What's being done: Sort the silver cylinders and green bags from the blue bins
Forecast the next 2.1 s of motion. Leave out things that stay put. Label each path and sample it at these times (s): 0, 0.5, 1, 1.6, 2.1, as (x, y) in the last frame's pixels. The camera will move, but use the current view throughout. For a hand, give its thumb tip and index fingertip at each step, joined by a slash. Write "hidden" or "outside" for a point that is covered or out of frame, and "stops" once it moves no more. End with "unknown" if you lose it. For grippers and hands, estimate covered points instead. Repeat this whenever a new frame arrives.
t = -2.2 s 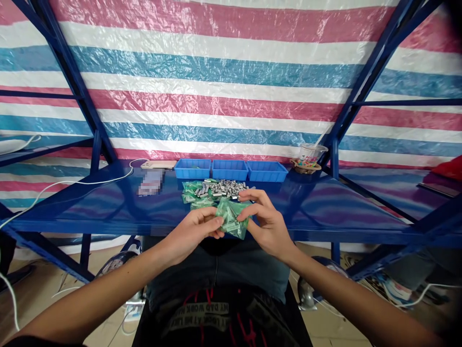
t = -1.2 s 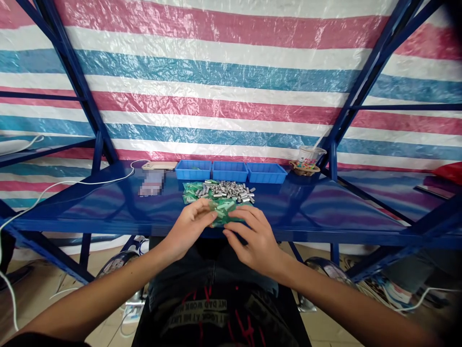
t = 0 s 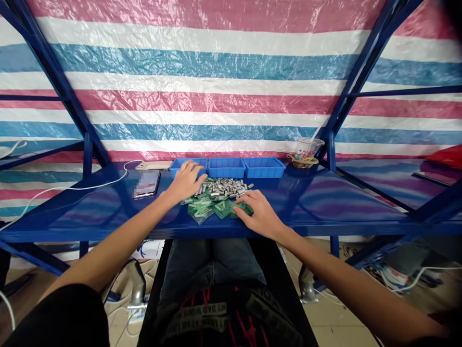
left hand: (206, 175)/(204, 168) (225, 223)/(229, 219) (222, 212)/(226, 211) (217, 223)/(230, 228) (220, 208)/(226, 208)
right hand: (235, 209)/(235, 207) (244, 208)/(239, 206) (259, 194)/(256, 191) (240, 209)/(232, 219) (237, 226)/(224, 212)

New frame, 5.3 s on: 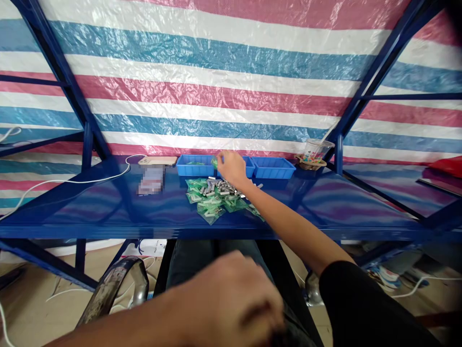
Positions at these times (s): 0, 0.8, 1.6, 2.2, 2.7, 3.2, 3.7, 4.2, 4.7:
green plastic bag of parts: (217, 162) (235, 220) (232, 209) (234, 223) (238, 218) (234, 211) (237, 223) (233, 211) (238, 230)
left hand: (268, 278)/(267, 288) (230, 216)/(227, 214) (229, 217)/(223, 219) (232, 217)/(233, 225) (226, 226)/(235, 227) (225, 216)/(225, 217) (226, 213)/(234, 214) (226, 219)/(226, 218) (220, 218)/(226, 225)
right hand: (221, 157)/(219, 160) (253, 210)/(239, 226) (248, 221)/(239, 222) (251, 234)/(235, 221) (246, 220)/(241, 224) (245, 223)/(237, 221) (254, 229)/(241, 225) (246, 216)/(235, 220) (246, 219)/(245, 220)

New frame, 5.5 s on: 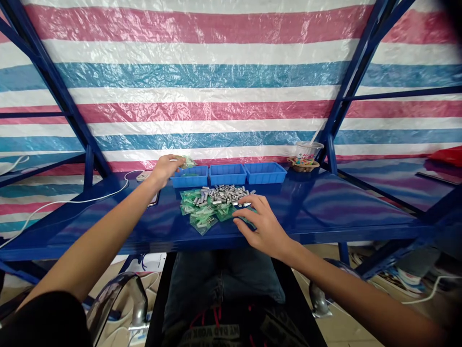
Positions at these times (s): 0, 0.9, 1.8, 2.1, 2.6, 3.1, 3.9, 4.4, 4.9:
green bag of silver cylinders: hidden (238, 222) (229, 225) (229, 221) (231, 220) (227, 221) (231, 226) (228, 240) (233, 238)
left hand: (187, 159)/(183, 161) (228, 223)/(237, 237) (217, 218)/(227, 231) (222, 228)/(222, 229) (222, 231)/(229, 233) (215, 225)/(218, 226) (223, 230)/(222, 232) (212, 228)/(219, 237) (223, 230)/(226, 243)
right hand: (238, 219)/(235, 216) (252, 222)/(251, 230) (246, 233)/(241, 238) (242, 232)/(235, 231) (240, 231)/(240, 231) (243, 220)/(238, 222) (244, 237)/(235, 239) (231, 239)/(225, 242) (248, 238)/(226, 239)

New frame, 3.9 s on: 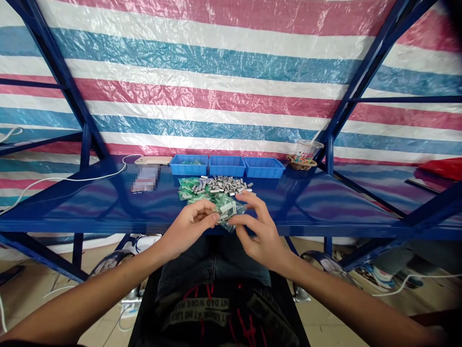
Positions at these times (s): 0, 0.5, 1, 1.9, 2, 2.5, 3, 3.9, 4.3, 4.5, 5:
green bag of silver cylinders: (227, 212) (223, 224) (228, 222) (189, 162) (189, 162) (189, 162) (200, 172) (229, 200) (228, 224) stops
left hand: (220, 215)/(218, 216) (209, 212)/(215, 221) (220, 215)/(221, 226) (215, 192)/(213, 189) (218, 198)/(217, 194) (219, 194)/(218, 189) (191, 158)/(183, 161) (218, 213)/(222, 214) (216, 216)/(219, 218) (214, 212)/(217, 214) (215, 218)/(215, 225)
right hand: (239, 223)/(230, 223) (226, 223)/(220, 226) (242, 223)/(222, 222) (234, 211)/(231, 202) (233, 212)/(229, 204) (232, 213)/(228, 206) (232, 213)/(229, 207) (234, 212)/(230, 205) (230, 214)/(228, 211) (230, 215)/(230, 213) (234, 215)/(232, 212)

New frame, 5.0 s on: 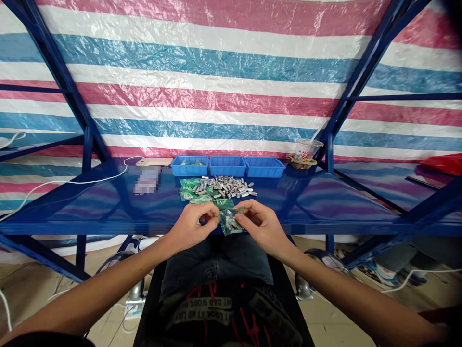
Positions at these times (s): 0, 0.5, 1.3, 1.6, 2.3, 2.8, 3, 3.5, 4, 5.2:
green bag of silver cylinders: (230, 221) (232, 216) (227, 222) (227, 225) (229, 226) (228, 225) (228, 226) (229, 226) (229, 223) (234, 211)
left hand: (217, 218)/(218, 224) (222, 218)/(216, 228) (219, 211)/(218, 217) (217, 214)/(216, 220) (216, 219)/(216, 224) (212, 217)/(216, 219) (212, 219)/(215, 221) (214, 220)/(221, 221) (215, 218)/(219, 218) (221, 213)/(221, 214)

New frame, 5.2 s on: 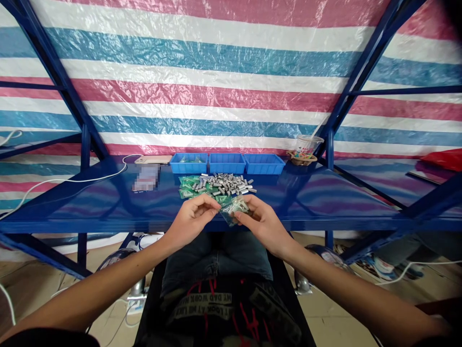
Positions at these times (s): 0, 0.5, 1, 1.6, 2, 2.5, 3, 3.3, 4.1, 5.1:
green bag of silver cylinders: (233, 208) (221, 202) (225, 204) (193, 155) hidden hidden hidden hidden hidden hidden
left hand: (220, 210)/(221, 211) (217, 209)/(218, 211) (221, 213)/(224, 193) (196, 146)/(188, 145) (210, 168)/(211, 168) (223, 181)/(221, 180) (223, 209)/(230, 204) (224, 209)/(227, 208) (223, 217)/(227, 204) (215, 213)/(216, 208)
right hand: (235, 212)/(233, 207) (234, 219)/(226, 210) (239, 210)/(233, 211) (245, 209)/(248, 203) (250, 209)/(249, 209) (250, 195)/(248, 196) (230, 206)/(226, 213) (230, 212)/(225, 212) (234, 206)/(230, 205) (239, 176)/(240, 177)

